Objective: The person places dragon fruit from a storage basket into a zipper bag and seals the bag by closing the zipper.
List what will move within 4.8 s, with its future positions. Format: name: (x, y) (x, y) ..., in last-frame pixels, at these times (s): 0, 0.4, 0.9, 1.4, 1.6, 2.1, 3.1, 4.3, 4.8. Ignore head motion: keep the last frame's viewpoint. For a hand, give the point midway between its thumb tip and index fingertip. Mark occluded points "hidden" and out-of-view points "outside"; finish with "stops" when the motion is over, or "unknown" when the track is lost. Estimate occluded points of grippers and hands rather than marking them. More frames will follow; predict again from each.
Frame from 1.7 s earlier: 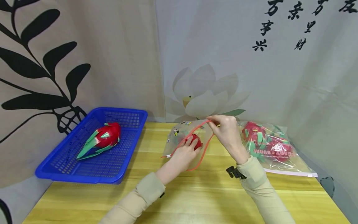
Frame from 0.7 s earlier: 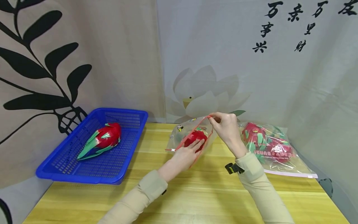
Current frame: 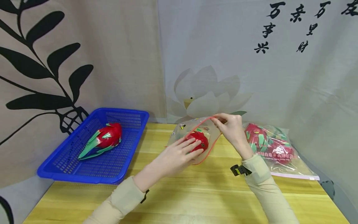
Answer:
clear zipper bag with red seal: (195, 138) (195, 140) (195, 140) (194, 139) (194, 140) (193, 140) (196, 140) (197, 134) (194, 130)
red dragon fruit: (106, 138) (106, 138) (110, 137) (112, 135) (113, 131) (123, 115) (162, 133) (189, 144) (195, 148)
right hand: (208, 118) (210, 120) (213, 125) (213, 124) (213, 124) (212, 123) (211, 123) (208, 126) (207, 126)

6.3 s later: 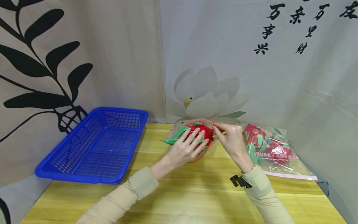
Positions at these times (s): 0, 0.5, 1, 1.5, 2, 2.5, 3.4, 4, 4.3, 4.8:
red dragon fruit: (195, 135) (199, 134) (201, 135) (197, 136) (195, 135) (192, 135) (199, 133) (197, 133) (201, 131) (205, 130)
left hand: (201, 143) (203, 138) (199, 138) (193, 136) (191, 136) (190, 137) (198, 138) (196, 137) (203, 134) (210, 134)
right hand: (209, 126) (212, 126) (216, 123) (212, 126) (216, 129) (220, 127) (214, 127) (215, 127) (215, 127) (221, 125)

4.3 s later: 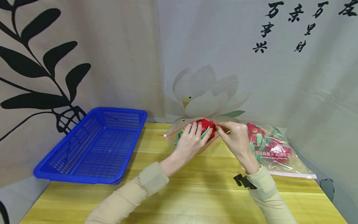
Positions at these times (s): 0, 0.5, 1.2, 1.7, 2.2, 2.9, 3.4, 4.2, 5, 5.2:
clear zipper bag with red seal: (193, 133) (197, 132) (197, 134) (198, 134) (199, 135) (201, 136) (202, 138) (201, 136) (201, 146) (201, 143)
red dragon fruit: hidden hidden hidden hidden hidden hidden (193, 145) (189, 143) (190, 139) (188, 137)
red dragon fruit: (200, 131) (204, 129) (203, 131) (205, 133) (207, 135) (211, 135) (209, 134) (208, 131) (211, 149) (211, 146)
left hand: (202, 133) (209, 133) (209, 132) (205, 128) (207, 137) (206, 138) (175, 140) (171, 125) (171, 149) (169, 147)
right hand: (214, 126) (220, 124) (217, 124) (218, 124) (217, 125) (222, 123) (225, 122) (229, 122) (229, 143) (227, 141)

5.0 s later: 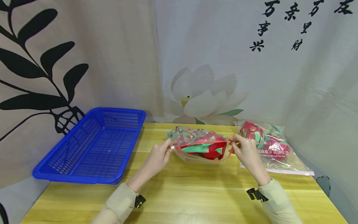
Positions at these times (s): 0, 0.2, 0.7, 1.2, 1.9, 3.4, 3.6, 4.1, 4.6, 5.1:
clear zipper bag with red seal: (200, 144) (199, 142) (194, 142) (192, 147) (189, 149) (180, 142) (181, 142) (179, 141) stops
red dragon fruit: (188, 138) (186, 136) (183, 133) (181, 138) (180, 138) (176, 133) (176, 133) (176, 133) (175, 132) (176, 130)
red dragon fruit: (210, 147) (209, 145) (204, 147) (202, 156) (199, 158) (189, 151) (188, 150) (186, 151) (187, 152) (186, 140)
left hand: (170, 148) (168, 146) (169, 148) (165, 168) (159, 171) (189, 154) (189, 153) (185, 153) (189, 151) (190, 139)
right hand: (227, 141) (225, 140) (221, 150) (220, 160) (215, 163) (195, 141) (196, 140) (191, 140) (192, 139) (193, 136)

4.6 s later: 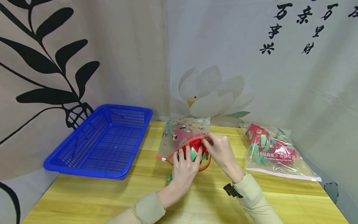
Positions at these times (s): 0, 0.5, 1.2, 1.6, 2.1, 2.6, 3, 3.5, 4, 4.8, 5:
clear zipper bag with red seal: (185, 139) (185, 138) (187, 137) (190, 138) (194, 137) (194, 137) (197, 136) (197, 140) stops
red dragon fruit: (193, 151) (192, 140) (198, 139) (202, 138) (206, 140) (207, 141) (208, 143) (207, 152) (203, 149) (200, 148) (200, 149)
left hand: (195, 151) (197, 139) (200, 144) (207, 146) (203, 153) (207, 150) (212, 154) (204, 158) (197, 149) (185, 147) (185, 148)
right hand: (199, 139) (200, 136) (207, 134) (210, 134) (215, 135) (216, 137) (217, 138) (208, 137) (204, 129) stops

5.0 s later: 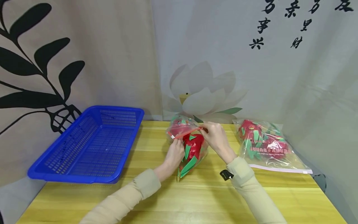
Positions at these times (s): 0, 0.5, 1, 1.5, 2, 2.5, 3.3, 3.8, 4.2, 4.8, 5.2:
clear zipper bag with red seal: (188, 141) (188, 138) (186, 137) (188, 134) (188, 135) (187, 133) (188, 131) (188, 131) (191, 131) (195, 134) (195, 136)
red dragon fruit: (180, 128) (179, 129) (179, 129) (178, 130) (178, 129) (178, 128) (179, 130) (181, 131) (182, 132) (185, 133) (185, 133)
red dragon fruit: (193, 147) (196, 149) (196, 144) (198, 137) (198, 136) (198, 130) (200, 131) (201, 134) (204, 135) (204, 139) (204, 140)
left hand: (178, 148) (194, 159) (196, 154) (198, 147) (197, 150) (197, 143) (204, 138) (200, 145) (202, 143) (175, 130) (171, 129)
right hand: (196, 129) (201, 138) (200, 138) (197, 138) (202, 145) (204, 140) (205, 133) (207, 131) (212, 131) (215, 135) (208, 156)

